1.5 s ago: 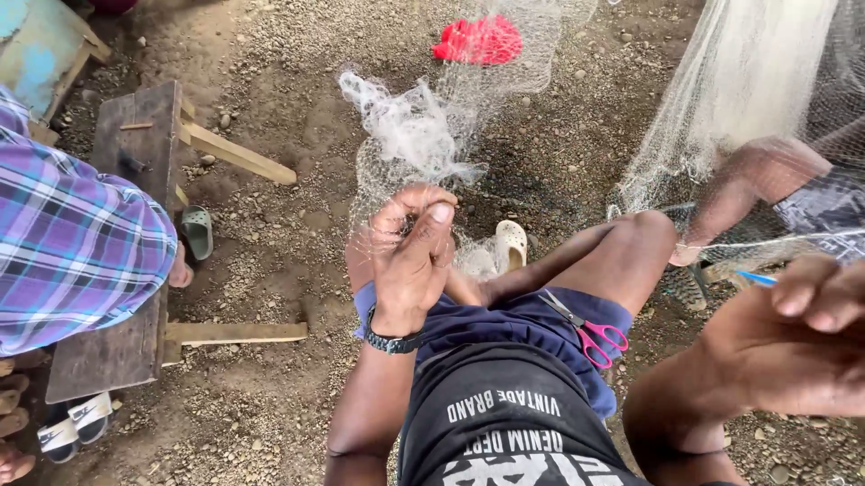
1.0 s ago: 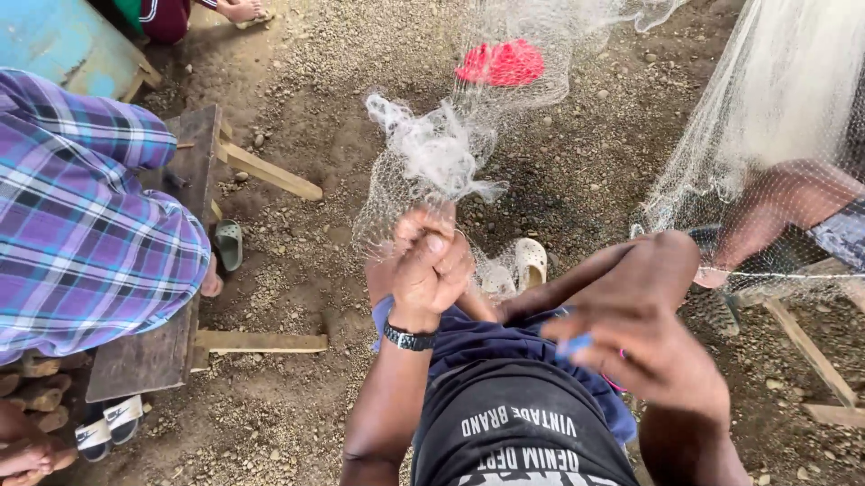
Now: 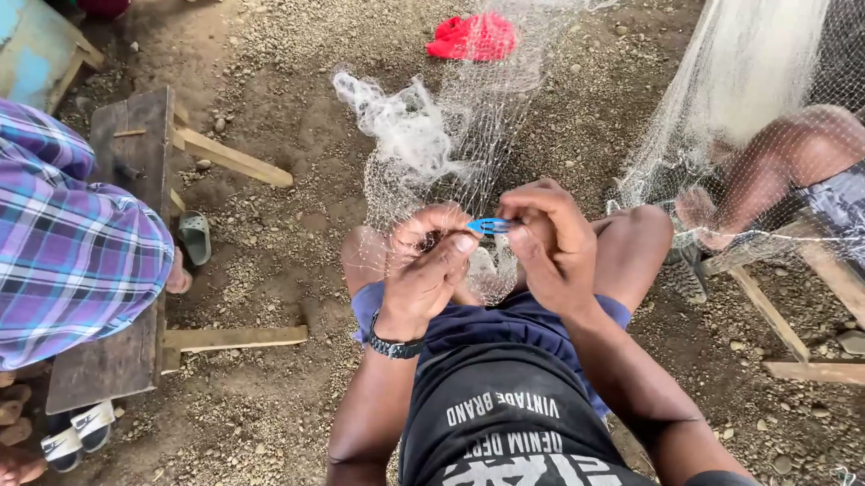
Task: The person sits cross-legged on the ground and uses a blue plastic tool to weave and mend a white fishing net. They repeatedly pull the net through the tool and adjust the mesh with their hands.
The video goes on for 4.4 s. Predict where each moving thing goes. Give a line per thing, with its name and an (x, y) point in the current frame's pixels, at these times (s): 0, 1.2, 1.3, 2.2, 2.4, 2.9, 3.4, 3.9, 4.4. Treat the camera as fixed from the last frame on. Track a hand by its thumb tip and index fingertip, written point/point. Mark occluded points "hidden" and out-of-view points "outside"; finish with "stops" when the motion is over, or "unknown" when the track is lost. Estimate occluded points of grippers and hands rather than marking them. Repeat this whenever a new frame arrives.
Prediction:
blue plastic netting needle: (497, 225) (582, 313) (579, 315) (528, 353) (520, 357) (538, 350) (439, 402) (551, 187) (504, 201)
left hand: (468, 237)/(471, 226) (470, 237)/(461, 219) (470, 231)/(461, 219) (459, 242)/(451, 231) (460, 244)/(451, 231) (441, 250)/(440, 239) (485, 265)/(492, 249) (489, 232)/(483, 224) (488, 238)/(488, 221)
right hand: (510, 227)/(502, 204) (550, 299)/(532, 288) (550, 299)/(532, 291) (521, 332)/(497, 317) (513, 337)/(494, 320) (521, 334)/(504, 313) (453, 406)/(428, 329) (569, 185)/(564, 174) (514, 208)/(502, 196)

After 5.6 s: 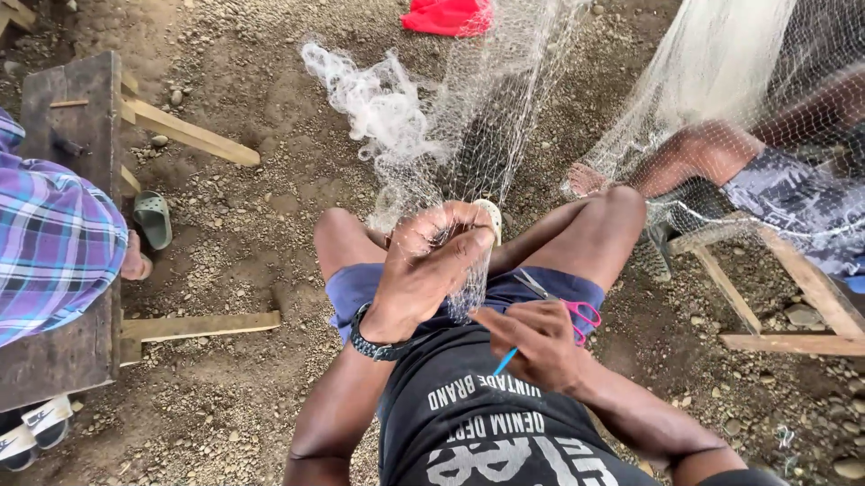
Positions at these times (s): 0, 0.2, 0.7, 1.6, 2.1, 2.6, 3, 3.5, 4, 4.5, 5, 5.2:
blue plastic netting needle: (507, 359) (513, 365) (487, 247) (520, 269) (520, 245) (480, 226) (457, 267) (705, 265) (769, 283) (535, 267) (507, 195) (475, 197)
white fishing net: (432, 132) (436, 136) (413, 127) (444, 114) (422, 128) (409, 139) (422, 135) (410, 136) (411, 140) (410, 128) stops
left hand: (484, 238)/(492, 222) (467, 242)/(476, 224) (434, 209)/(450, 176) (457, 157)/(476, 163) (432, 184)/(440, 175) (436, 206)/(444, 192) (472, 228)/(471, 207) (438, 229)/(442, 214) (466, 249)/(448, 204) (444, 205)/(450, 193) (439, 213)/(452, 220) (434, 218)/(448, 222)
right hand: (497, 327)/(474, 314) (499, 330)/(477, 319) (474, 264)/(457, 228) (494, 260)/(490, 252) (517, 245)/(500, 218) (495, 221)/(491, 204) (449, 264)/(458, 241) (857, 332)/(807, 316) outside/(851, 317) (552, 281)/(528, 262) (529, 183)/(513, 168) (489, 187)/(492, 175)

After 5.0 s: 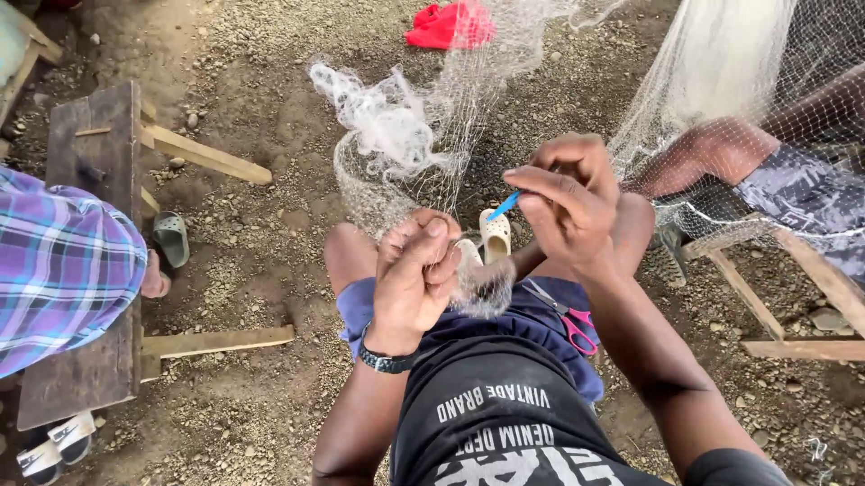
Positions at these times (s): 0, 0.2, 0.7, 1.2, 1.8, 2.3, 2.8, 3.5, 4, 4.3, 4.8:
blue plastic netting needle: (507, 205) (475, 207) (565, 217) (529, 191) (559, 114) (570, 185) (581, 271) (461, 355) (445, 222) (447, 225) (482, 288)
white fishing net: (419, 142) (415, 143) (404, 143) (388, 149) (392, 145) (391, 143) (403, 152) (393, 145) (382, 146) (391, 146) (410, 146)
left hand: (440, 224)/(453, 231) (436, 229)/(449, 233) (437, 228)/(448, 216) (418, 228)/(422, 216) (437, 222)/(427, 211) (423, 226)/(419, 222) (442, 249)/(439, 237) (446, 255)/(438, 241) (405, 221)/(416, 221) (423, 224)/(435, 219) (451, 252)/(455, 235)
right hand: (527, 193)/(511, 178) (488, 197)/(492, 185) (558, 220)/(526, 209) (513, 194)/(506, 169) (511, 101)/(509, 100) (533, 170)/(515, 168) (539, 264)/(526, 260) (473, 356)/(434, 323) (450, 220)/(447, 209) (465, 227)/(456, 201) (493, 294)/(481, 299)

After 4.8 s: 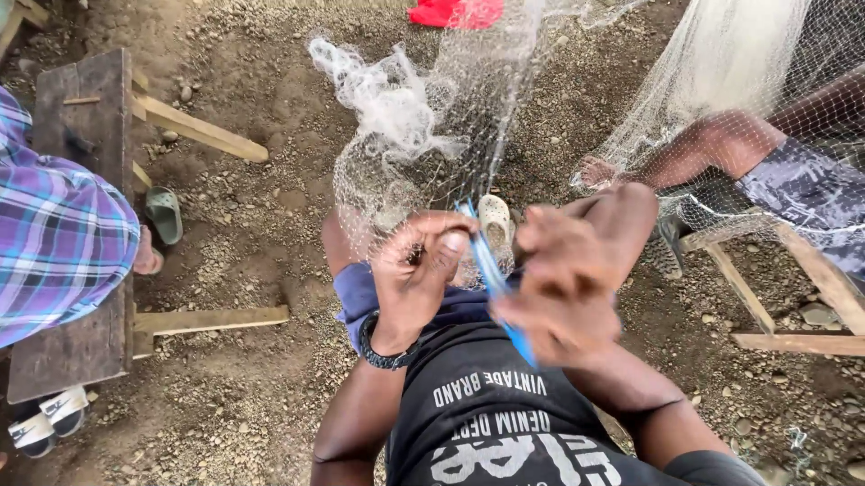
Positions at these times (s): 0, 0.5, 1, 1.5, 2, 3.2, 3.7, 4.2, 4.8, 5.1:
blue plastic netting needle: (495, 282) (633, 309) (555, 330) (579, 345) (527, 264) (434, 148) (454, 159) (730, 222) (564, 315) (474, 347)
white fishing net: (422, 132) (430, 133) (427, 138) (433, 139) (440, 123) (388, 103) (396, 110) (415, 115) (423, 126) (429, 123)
left hand: (461, 243)/(466, 227) (460, 246)/(465, 225) (479, 245)/(472, 227) (465, 259)/(463, 245) (465, 209)/(484, 198) (390, 165)/(398, 151) (407, 167)/(415, 157) (436, 202)/(438, 208) (475, 222)/(473, 202) (478, 213)/(477, 211)
right hand: (505, 288)/(495, 294) (602, 311)/(591, 256) (529, 298)/(507, 293) (543, 314)/(519, 312) (491, 265)/(484, 233) (446, 143)/(419, 136) (468, 167)/(465, 122) (813, 260)/(805, 222) (579, 323)/(554, 298) (490, 332)/(464, 313)

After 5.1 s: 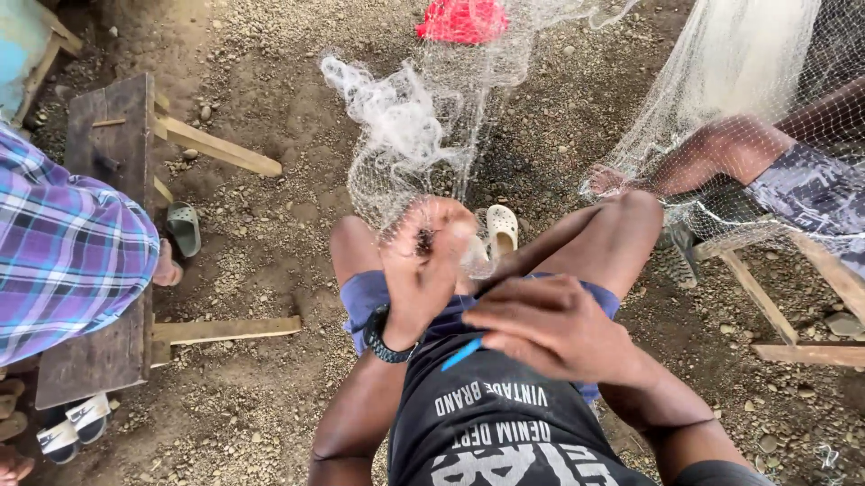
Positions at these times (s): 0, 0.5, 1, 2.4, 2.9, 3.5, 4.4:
blue plastic netting needle: (465, 352) (482, 226) (553, 233) (537, 336) (533, 340) (567, 346) (499, 185)
white fishing net: (422, 138) (426, 139) (418, 138) (418, 149) (422, 150) (406, 147) (413, 140)
left hand: (470, 223)/(470, 221) (443, 207)/(464, 231) (440, 204)/(457, 191) (427, 218)/(444, 213) (433, 218)/(450, 212) (442, 244)/(430, 234) (447, 235)/(451, 219)
right hand: (480, 338)/(455, 319) (497, 220)/(495, 226) (553, 234)/(533, 227) (508, 311)/(494, 299) (507, 316)/(494, 304) (578, 363)/(521, 297) (502, 187)/(481, 186)

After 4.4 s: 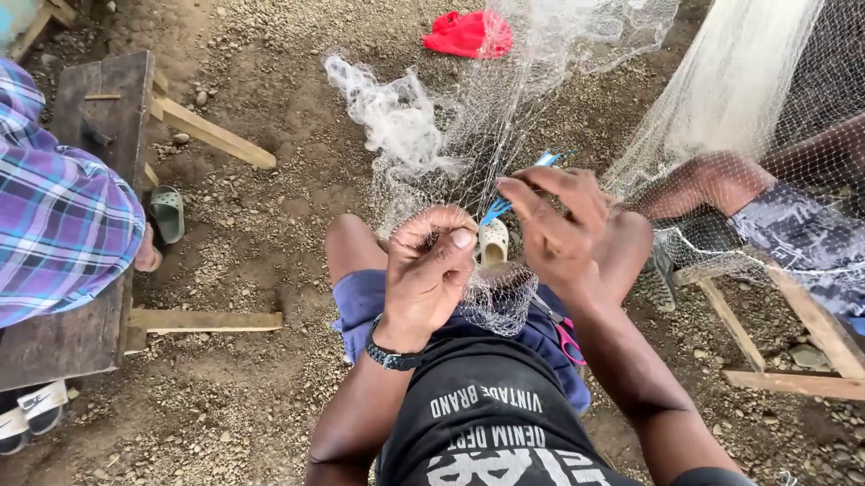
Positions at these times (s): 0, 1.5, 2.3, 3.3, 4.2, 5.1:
blue plastic netting needle: (516, 192) (601, 246) (548, 283) (647, 287) (533, 348) (514, 239)
white fishing net: (441, 140) (433, 149) (450, 157) (439, 157) stops
left hand: (465, 236)/(471, 220) (470, 246)/(466, 240) (475, 263)/(487, 225) (471, 262)/(474, 226) (470, 237)/(467, 222) (465, 232)/(480, 233)
right hand: (519, 194)/(499, 191) (578, 242)/(582, 214) (569, 283)/(525, 237) (836, 373)/(758, 339) (555, 353)/(505, 314) (522, 237)/(504, 224)

